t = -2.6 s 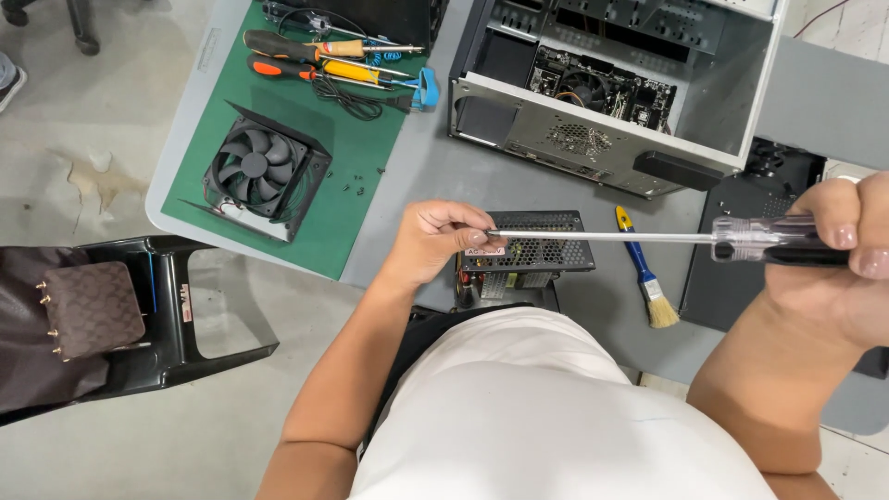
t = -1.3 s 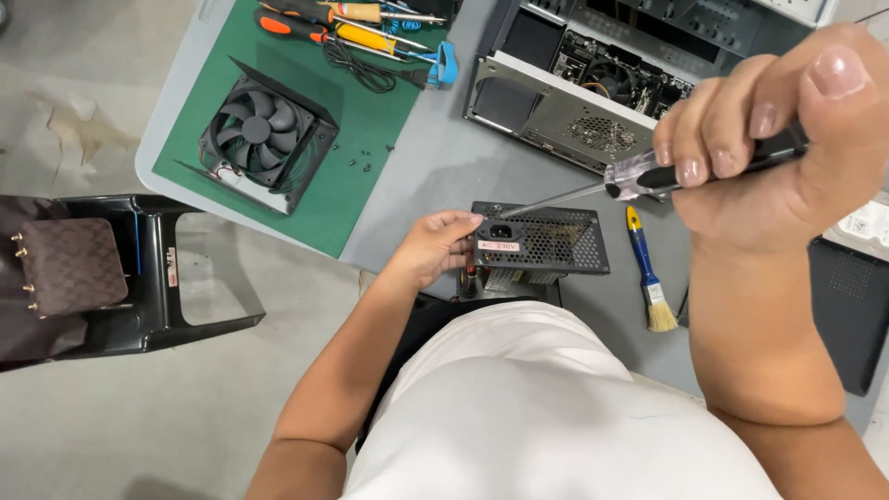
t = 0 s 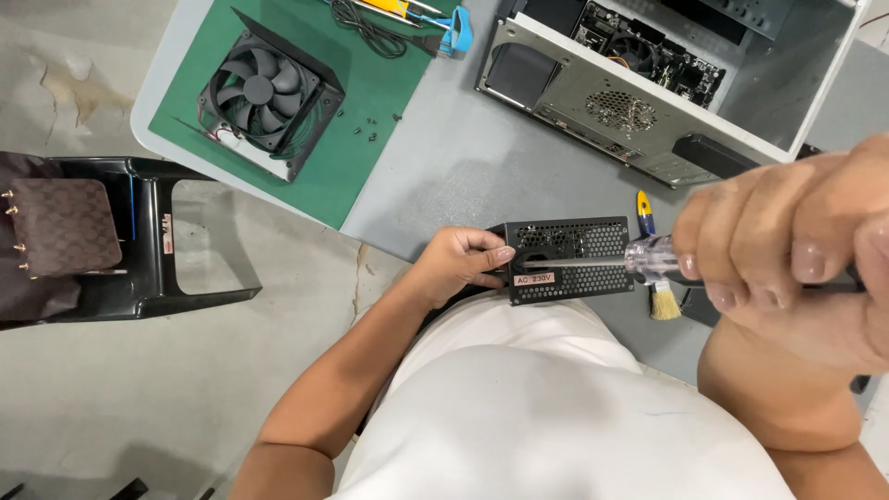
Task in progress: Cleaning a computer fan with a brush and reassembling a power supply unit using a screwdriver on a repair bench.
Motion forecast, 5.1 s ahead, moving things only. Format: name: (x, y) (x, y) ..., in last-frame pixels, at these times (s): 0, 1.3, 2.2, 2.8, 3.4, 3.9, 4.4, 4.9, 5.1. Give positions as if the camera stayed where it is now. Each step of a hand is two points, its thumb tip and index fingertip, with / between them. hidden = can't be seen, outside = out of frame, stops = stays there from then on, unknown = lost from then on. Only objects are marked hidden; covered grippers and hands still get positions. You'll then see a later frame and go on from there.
clear-handled screwdriver: (646, 260) (642, 334) (668, 309) (663, 307) (661, 302) (656, 321) (656, 305) (657, 296) (648, 292)
right hand: (871, 234)/(814, 268) (698, 403)/(655, 352) (685, 367)/(736, 304) (681, 362)/(726, 281) (705, 336)/(728, 245) (706, 384)/(712, 317) (706, 374)/(715, 300) (687, 368)/(748, 246) (719, 342)/(737, 277)

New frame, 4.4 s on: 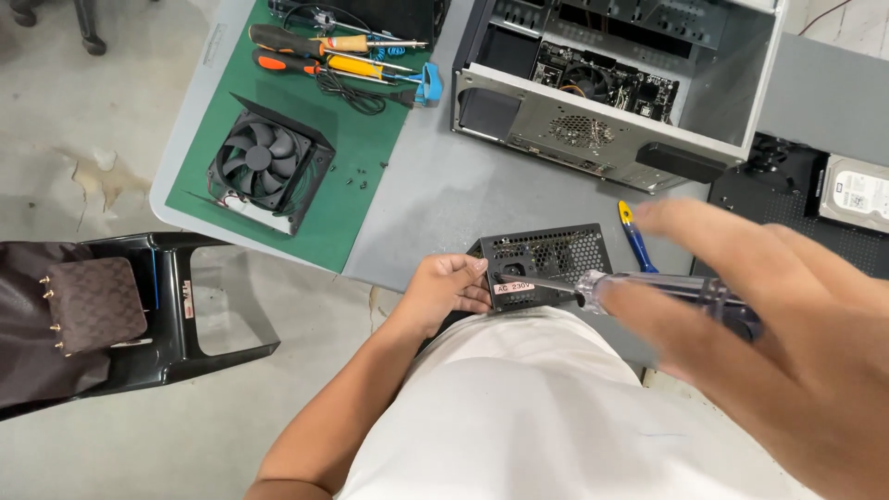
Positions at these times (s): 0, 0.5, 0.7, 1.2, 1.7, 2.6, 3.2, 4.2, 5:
clear-handled screwdriver: (600, 290) (598, 281) (590, 279) (590, 281) (597, 279) (581, 276) (572, 265) (559, 264) (559, 254)
left hand: (485, 261)/(493, 274) (488, 263)/(493, 277) (488, 264)/(494, 276) (488, 264)/(493, 278) (498, 287)/(494, 281) (501, 287)/(495, 288) (499, 287)/(498, 283) stops
right hand: (653, 346)/(646, 277) (632, 341)/(664, 226) (654, 314)/(659, 254) (656, 327)/(640, 272) (640, 320)/(639, 259) (625, 297)/(629, 232) (615, 305)/(615, 230) (581, 281)/(598, 200) (613, 276)/(594, 224)

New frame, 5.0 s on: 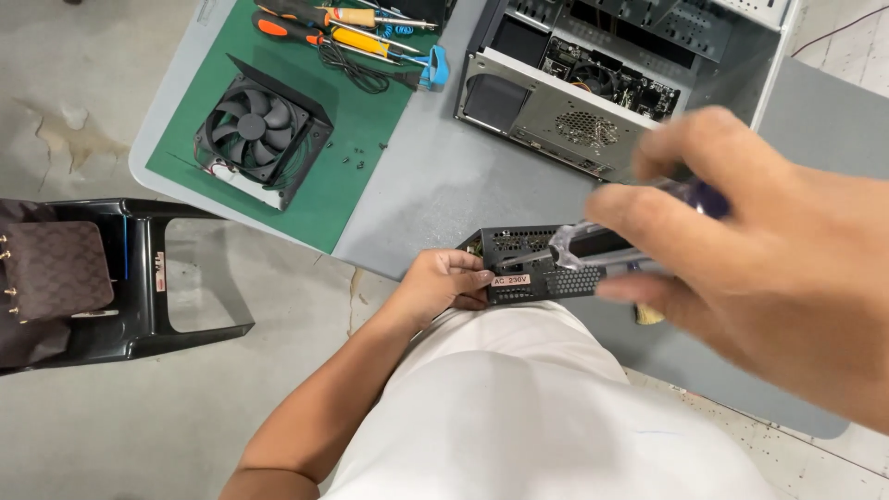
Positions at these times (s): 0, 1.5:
clear-handled screwdriver: (583, 246) (574, 261)
right hand: (635, 272)/(625, 218) (623, 297)/(611, 238)

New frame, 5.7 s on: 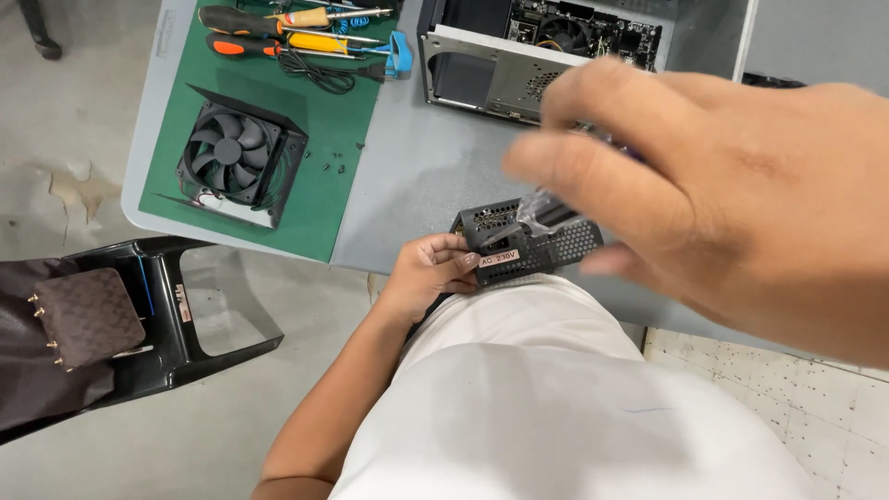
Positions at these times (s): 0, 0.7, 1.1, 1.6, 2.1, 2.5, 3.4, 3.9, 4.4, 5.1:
clear-handled screwdriver: (539, 214) (507, 209) (530, 183) (530, 201) (524, 201) (564, 189) (736, 183) (774, 258) (790, 242) (791, 252)
open black power supply unit: (528, 243) (511, 241) (523, 238) (522, 240) (528, 240) (514, 248) (520, 221) (523, 202) stops
blue and yellow paintbrush: hidden hidden (653, 262) (653, 262) (653, 262) (653, 262) (653, 262) (653, 262) (653, 262) (734, 241)
left hand: (477, 258)/(477, 249) (472, 256)/(472, 247) (473, 258)/(470, 248) (472, 255)/(471, 246) (474, 257)/(473, 248) (465, 252)/(466, 242) (468, 193)/(467, 188) (475, 134)/(473, 138) (358, 252)/(362, 249) (391, 297)/(376, 258)
right hand: (614, 214)/(548, 179) (534, 223)/(581, 186) (566, 246)/(560, 131) (563, 212)/(589, 158) (603, 206)/(558, 158) (556, 260)/(543, 240) (750, 229)/(778, 198) (752, 293)/(711, 269) (719, 278)/(717, 268) (640, 236)/(653, 229)

